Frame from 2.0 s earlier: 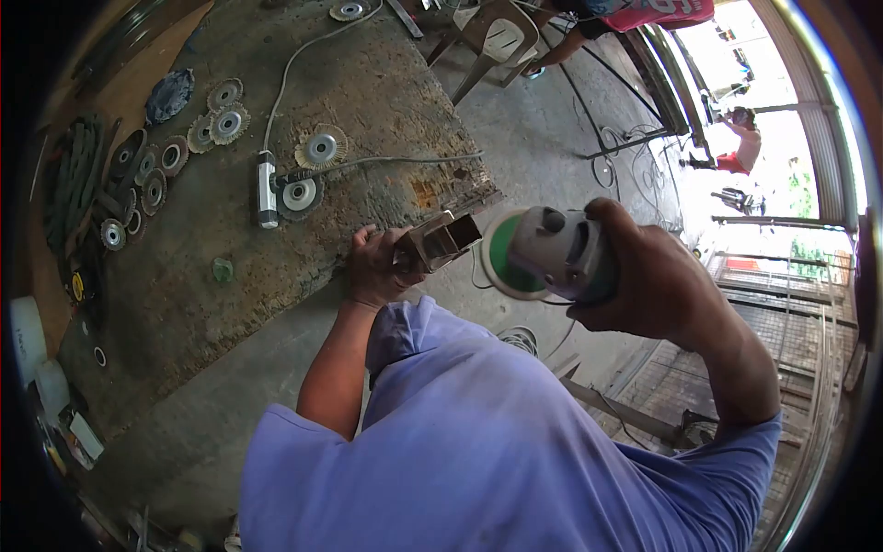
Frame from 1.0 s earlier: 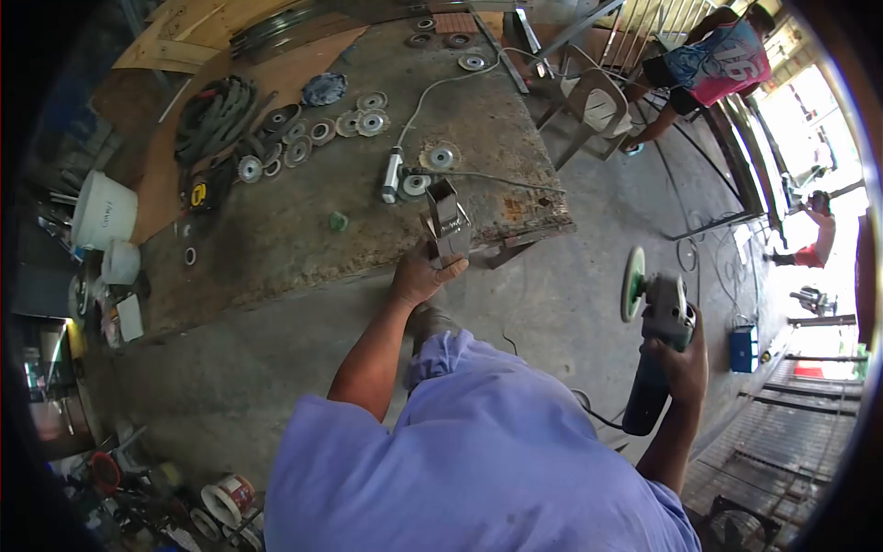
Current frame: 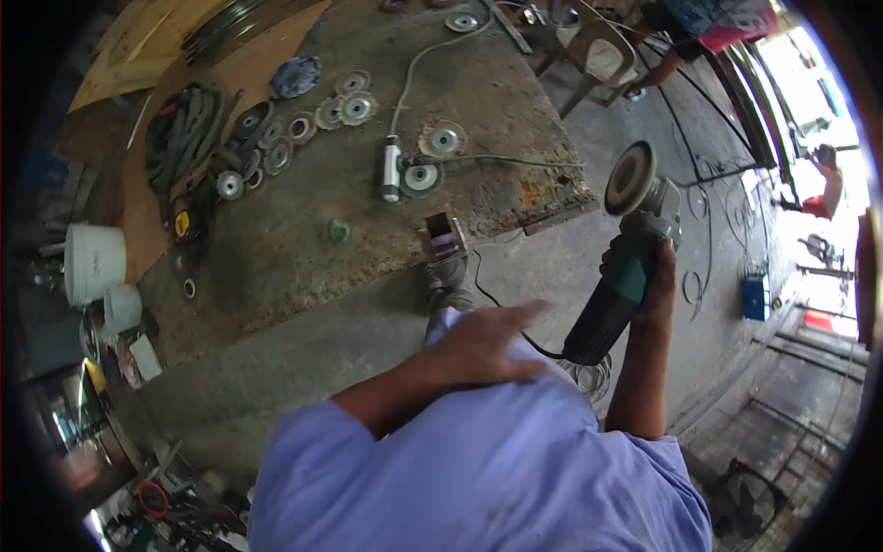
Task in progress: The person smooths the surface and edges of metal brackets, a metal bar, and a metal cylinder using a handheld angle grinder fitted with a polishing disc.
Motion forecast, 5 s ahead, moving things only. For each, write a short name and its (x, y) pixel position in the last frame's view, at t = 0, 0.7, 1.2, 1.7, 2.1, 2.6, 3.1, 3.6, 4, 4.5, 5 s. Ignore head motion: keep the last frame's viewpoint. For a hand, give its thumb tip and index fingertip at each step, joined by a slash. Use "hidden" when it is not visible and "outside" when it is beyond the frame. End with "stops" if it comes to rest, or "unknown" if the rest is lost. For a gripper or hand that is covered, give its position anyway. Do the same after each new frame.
green angle grinder with polishing disc: (632, 259) (636, 293) (630, 309) (618, 306) (634, 312) (627, 322) (634, 326) (629, 318) (636, 325) (627, 311) (629, 318)
green polishing compound lump: (338, 230) hidden hidden hidden (343, 233) (567, 309) (642, 292) (638, 288) (507, 325) hidden hidden
white extension socket with cord: (390, 168) (390, 168) (396, 188) (405, 184) (390, 174) (390, 174) (390, 174) (390, 174) (390, 174) (390, 174) (381, 190)
left hand: (541, 369)/(545, 305) (400, 143)/(396, 134) (415, 167)/(412, 157) (424, 155)/(423, 124) (347, 237)/(336, 219) (541, 297)/(540, 255) (638, 284)/(622, 264) (637, 285)/(622, 261) (475, 311)/(460, 269) (345, 208)/(333, 196) (392, 154)/(372, 149)
right hand: (670, 239)/(630, 226) (672, 297)/(629, 261) (666, 315)/(627, 274) (641, 308)/(615, 284) (662, 325)/(626, 281) (613, 340)/(639, 286) (621, 337)/(654, 296) (617, 327)/(646, 293) (658, 335)/(626, 294) (647, 329)/(616, 296) (645, 331)/(620, 299)

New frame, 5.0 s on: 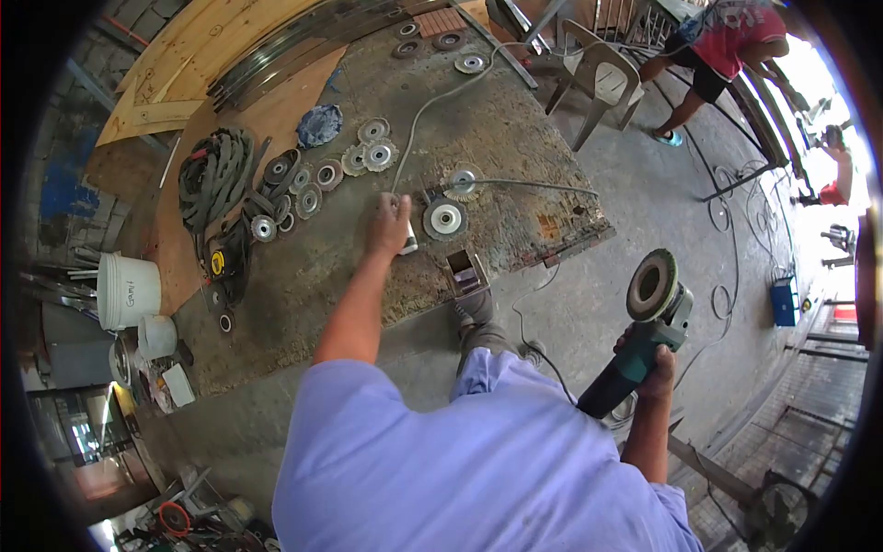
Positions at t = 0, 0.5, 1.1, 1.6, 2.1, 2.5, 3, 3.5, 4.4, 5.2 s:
green angle grinder with polishing disc: (646, 339) (639, 336) (641, 336) (634, 324) (602, 319) (541, 302) (530, 294) (532, 296) (558, 318) (528, 305)
left hand: (414, 198)/(395, 194) (442, 205)/(436, 187) (386, 205)/(383, 213) (400, 206)/(383, 196) (507, 419)/(504, 403) (579, 349)/(626, 347) (569, 320)/(627, 327) (566, 327)/(630, 335) (610, 361)/(642, 377) (587, 338)/(617, 333)
right hand: (661, 350)/(637, 322) (654, 343)/(632, 317) (655, 339)/(634, 317) (627, 319)/(650, 294) (609, 373)/(615, 276) (562, 352)/(549, 267) (541, 336)/(535, 260) (542, 341)/(545, 259) (571, 360)/(575, 285) (546, 336)/(535, 267)

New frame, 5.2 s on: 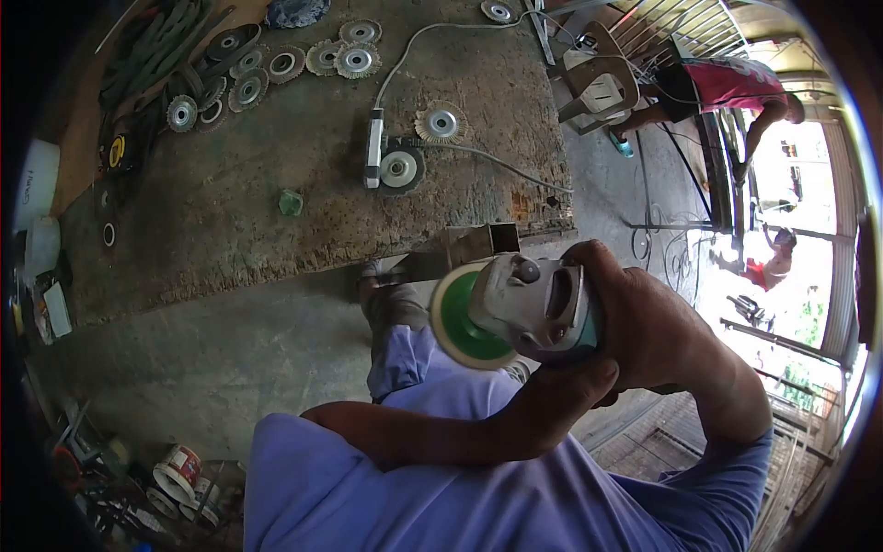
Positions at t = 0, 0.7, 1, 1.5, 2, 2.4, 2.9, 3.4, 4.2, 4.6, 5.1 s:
green angle grinder with polishing disc: (538, 308) (544, 308) (550, 306) (614, 310) (582, 276) (585, 260) (602, 191) (634, 334) (635, 402) (618, 390) (601, 353)
square steel tube with bracket end: (469, 246) (469, 246) (469, 246) (469, 246) (473, 252) (473, 252) (465, 253) (462, 239) (432, 251) (446, 225) (459, 245)
white extension socket with cord: (374, 149) (374, 149) (374, 149) (374, 149) (374, 149) (374, 149) (374, 149) (374, 149) (374, 149) (374, 149) (377, 176)
left hand: (604, 365)/(609, 356) (609, 364)/(617, 351) (610, 361)/(624, 353) (453, 320)/(420, 288) (480, 284)/(452, 229) (480, 289)/(456, 233) (474, 275)/(450, 233) (472, 275)/(450, 242) (454, 303)/(435, 275) (423, 290)/(413, 247) (412, 151)/(413, 133)
right hand: (571, 358)/(576, 272) (577, 363)/(589, 278) (581, 357)/(595, 278) (632, 374)/(638, 277) (621, 335)/(602, 233) (626, 312)/(594, 212) (617, 233)/(614, 156) (626, 328)/(626, 297) (637, 394)/(616, 357) (630, 386)/(609, 346) (606, 340)/(589, 311)

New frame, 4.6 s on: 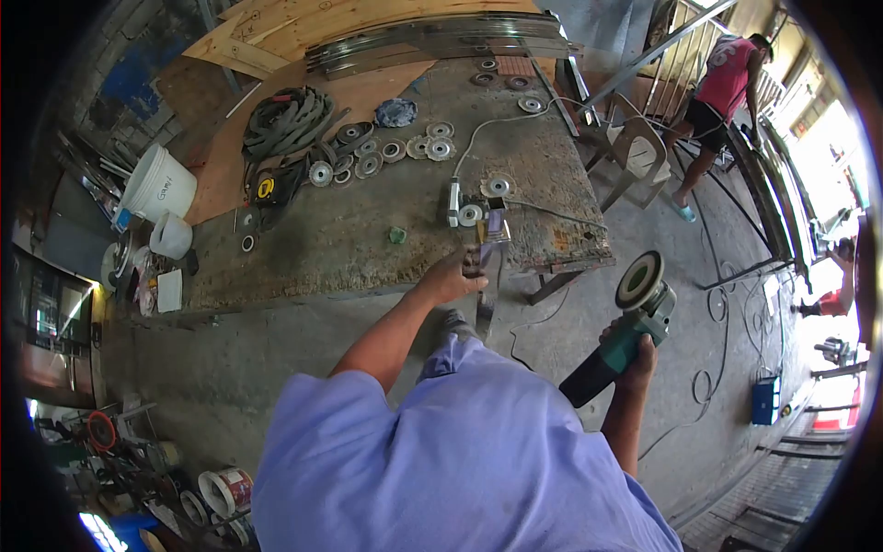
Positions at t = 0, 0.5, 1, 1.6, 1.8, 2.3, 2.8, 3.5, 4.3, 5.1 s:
green angle grinder with polishing disc: (631, 331) (602, 293) (605, 298) (589, 187) (577, 174) (539, 150) (527, 175) (523, 193) hidden hidden
square steel tube with bracket end: (494, 235) (505, 249) (505, 249) (507, 263) (496, 265) (388, 313) (331, 356) (227, 510) outside outside
white extension socket with cord: (454, 203) (457, 224) (455, 216) (450, 203) (450, 203) (450, 203) (450, 203) (450, 203) hidden hidden
left hand: (482, 281)/(476, 255) (477, 203)/(479, 193) (485, 191)/(485, 172) (501, 284)/(521, 249) (502, 280)/(513, 252) (421, 308)/(402, 294) (354, 346)/(352, 357) (227, 505)/(226, 517) outside outside
right hand: (648, 336)/(628, 313) (614, 294)/(604, 284) (615, 306)/(607, 292) (614, 190)/(588, 185) (597, 177)/(567, 175) (554, 152)/(528, 162) (524, 199)/(543, 215) (450, 203)/(482, 185) (190, 376)/(182, 361) (193, 453)/(189, 442)

